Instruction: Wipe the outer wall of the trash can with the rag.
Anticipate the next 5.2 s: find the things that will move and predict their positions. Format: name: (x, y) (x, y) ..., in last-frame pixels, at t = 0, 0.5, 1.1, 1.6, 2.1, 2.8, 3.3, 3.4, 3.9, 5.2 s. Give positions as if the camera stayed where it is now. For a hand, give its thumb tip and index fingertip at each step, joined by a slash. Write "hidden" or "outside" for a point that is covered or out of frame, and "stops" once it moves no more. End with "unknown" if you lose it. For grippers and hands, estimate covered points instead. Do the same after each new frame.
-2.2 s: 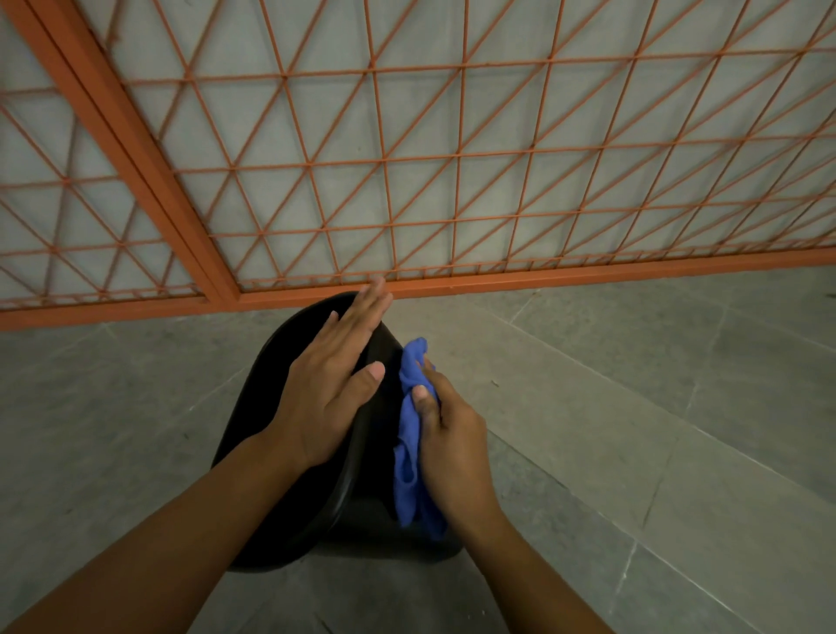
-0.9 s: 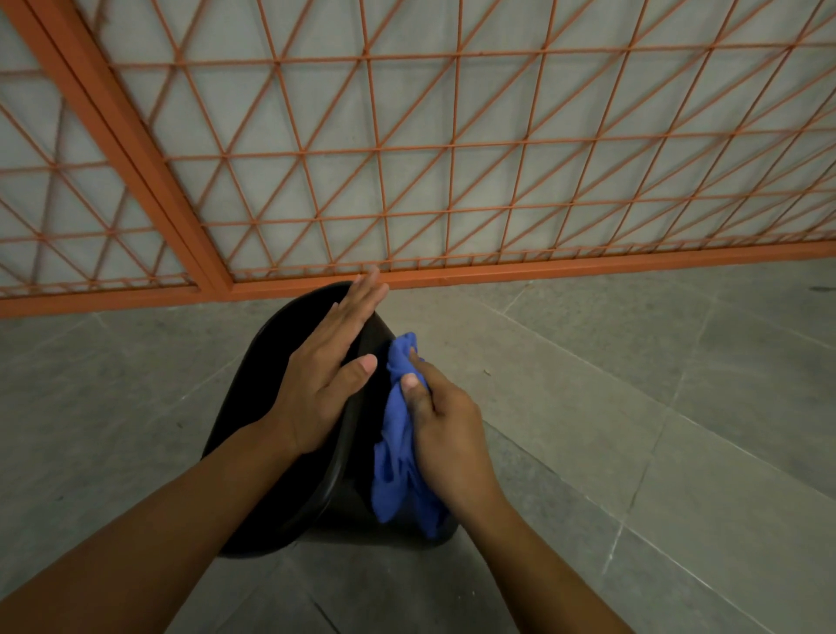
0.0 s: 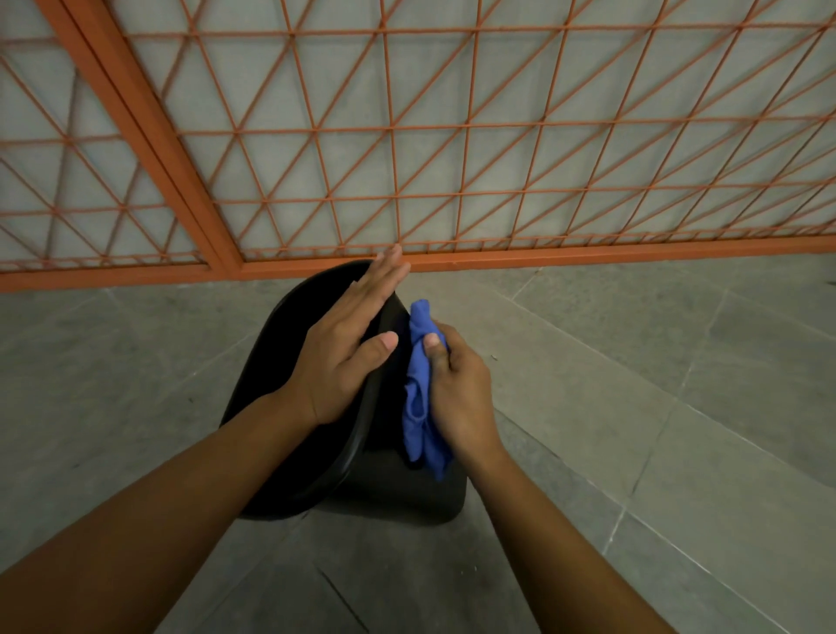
blue rag: (419, 388) (427, 428) (417, 424) (419, 408) (422, 435) (429, 402) (431, 396) (432, 423) (411, 459) (412, 405)
right hand: (427, 331)/(416, 317) (430, 382)/(431, 353) (430, 376)/(431, 344) (430, 352)/(430, 327) (384, 432)/(427, 356) (435, 360)/(427, 353) (436, 359)/(445, 361) (432, 381)/(444, 380) (396, 455)/(420, 400) (416, 396)/(414, 353)

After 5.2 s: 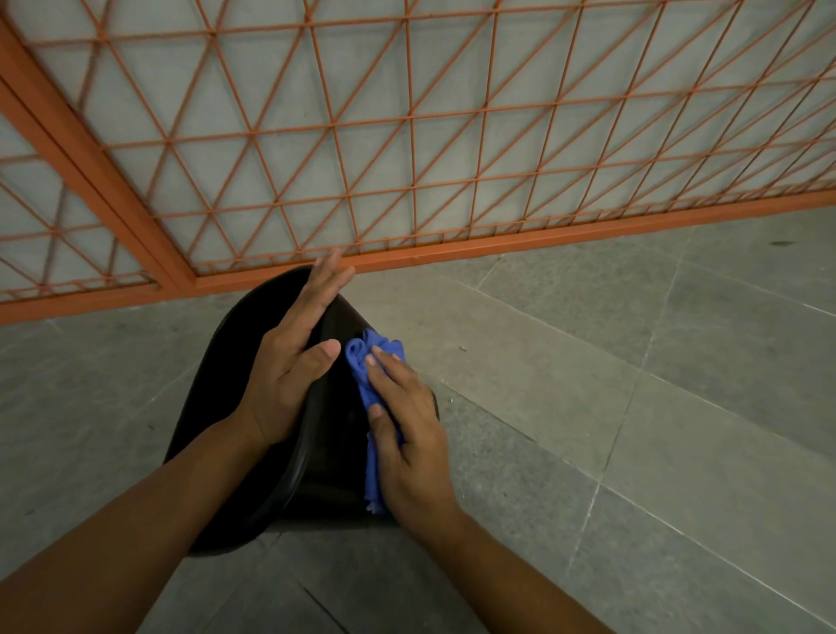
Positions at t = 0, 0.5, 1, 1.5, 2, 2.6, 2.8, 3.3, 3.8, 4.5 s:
blue rag: (371, 408) (383, 404) (346, 471) (361, 482) (418, 453) (395, 498) (409, 467) (334, 479) (351, 422) (375, 454)
left hand: (347, 328)/(354, 270) (322, 322)/(324, 267) (327, 326)/(327, 268) (311, 325)/(323, 264) (314, 327)/(324, 265) (326, 329)/(336, 268) (329, 330)/(338, 269) (327, 331)/(336, 269) (336, 333)/(342, 268) (340, 333)/(348, 268)
right hand: (375, 399)/(369, 355) (394, 398)/(380, 367) (335, 508)/(330, 440) (379, 498)/(357, 444) (431, 430)/(407, 404) (402, 469)/(377, 440) (418, 438)/(392, 416) (352, 470)/(317, 426) (365, 401)/(342, 374) (374, 414)/(359, 375)

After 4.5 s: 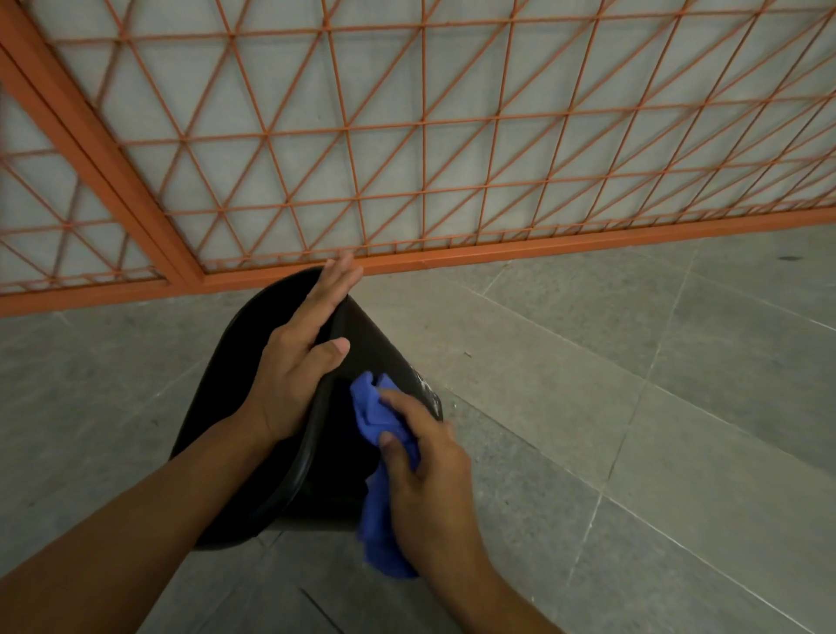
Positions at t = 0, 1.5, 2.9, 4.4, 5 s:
blue rag: (380, 457) (464, 429) (380, 489) (438, 397) (425, 407)
left hand: (350, 335)/(359, 270) (342, 332)/(353, 271) (356, 336)/(371, 269) (345, 324)/(348, 268) (332, 321)/(335, 266)
right hand: (380, 417)/(367, 378) (481, 406)/(456, 396) (359, 514)/(374, 451) (431, 393)/(430, 373) (423, 396)/(420, 375)

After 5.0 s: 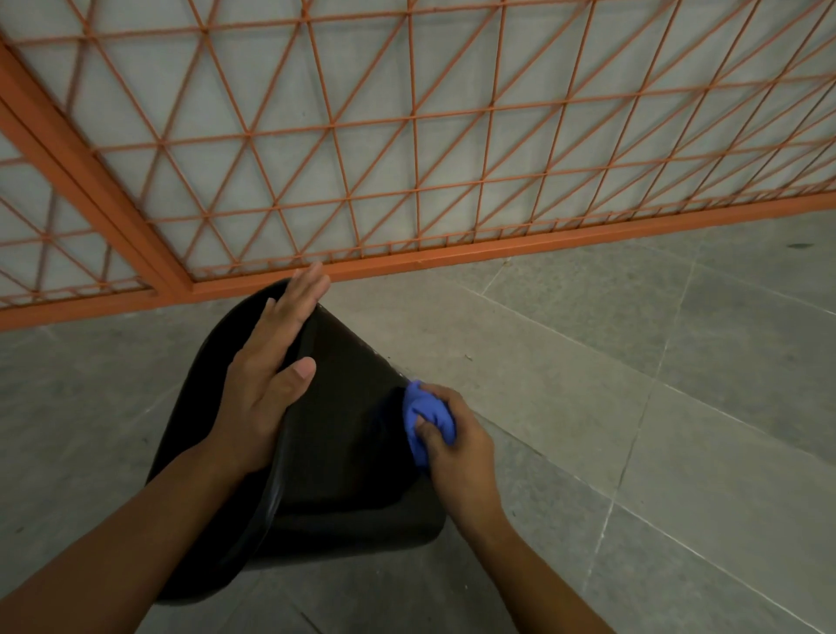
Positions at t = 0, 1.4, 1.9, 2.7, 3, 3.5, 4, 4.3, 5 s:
black plastic trash can: (294, 446) (294, 443) (293, 445) (304, 437) (301, 440) (299, 439) (303, 441) (324, 462) (323, 467)
blue rag: (425, 420) (421, 382) (374, 354) (352, 317) (379, 345) (451, 420) (475, 445) (505, 475) (515, 476)
left hand: (317, 339)/(322, 276) (337, 341)/(338, 274) (332, 342)/(329, 266) (326, 339)/(323, 261) (336, 343)/(333, 265) (326, 335)/(325, 261) (337, 393)/(340, 276) (312, 485)/(338, 355) (348, 399)/(339, 299)
right hand: (422, 408)/(419, 386) (413, 371)/(408, 355) (366, 347)/(360, 318) (351, 306)/(341, 280) (372, 328)/(365, 306) (451, 398)/(448, 399) (478, 428)/(462, 423) (519, 456)/(490, 439) (518, 449)/(512, 436)

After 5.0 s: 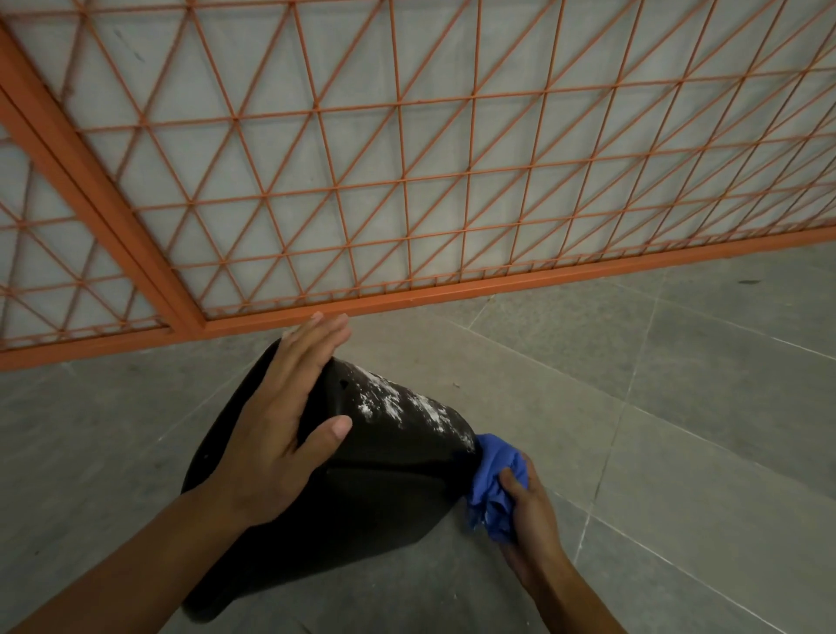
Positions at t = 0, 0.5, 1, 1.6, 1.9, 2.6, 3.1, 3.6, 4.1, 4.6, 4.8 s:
black plastic trash can: (327, 471) (316, 486) (302, 487) (309, 484) (310, 477) (310, 476) (312, 479) (313, 473) (318, 476) (313, 477) (309, 477)
blue rag: (495, 486) (371, 471) (396, 431) (385, 420) (385, 422) (389, 420) (389, 415) (419, 442) (393, 455) (408, 435) (426, 456)
left hand: (350, 400)/(343, 327) (342, 441)/(323, 344) (346, 431)/(337, 340) (359, 422)/(347, 336) (362, 430)/(354, 339) (359, 432)/(349, 341) (338, 421)/(329, 339) (340, 431)/(338, 344) (334, 421)/(334, 342) (334, 424)/(335, 344) (329, 431)/(332, 348)
right hand: (497, 461)/(493, 451) (368, 492)/(358, 435) (396, 436)/(376, 397) (379, 418)/(362, 383) (378, 425)/(360, 387) (375, 413)/(360, 375) (387, 420)/(372, 380) (405, 446)/(391, 402) (388, 460)/(377, 417) (414, 438)/(403, 396) (410, 456)/(406, 420)

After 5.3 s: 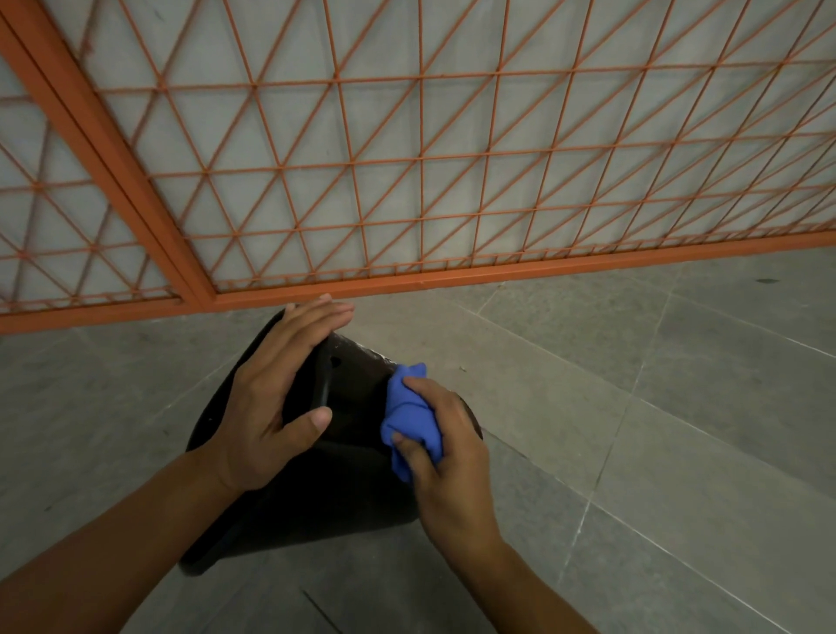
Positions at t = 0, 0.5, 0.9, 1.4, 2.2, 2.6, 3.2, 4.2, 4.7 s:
blue rag: (410, 418) (423, 406) (449, 409) (437, 427) (446, 437) (468, 435) (469, 434) (483, 465) (397, 448)
left hand: (342, 381)/(344, 308) (335, 374)/(335, 308) (340, 377)/(340, 309) (326, 383)/(333, 313) (326, 387)/(332, 320) (334, 403)/(345, 329) (326, 422)/(332, 339) (323, 426)/(338, 340) (304, 430)/(319, 344)
right hand: (395, 429)/(396, 385) (421, 409)/(424, 374) (441, 408)/(445, 376) (417, 425)/(432, 381) (422, 439)/(436, 403) (449, 428)/(456, 406) (456, 423)/(460, 400) (469, 456)/(478, 432) (375, 461)/(382, 411)

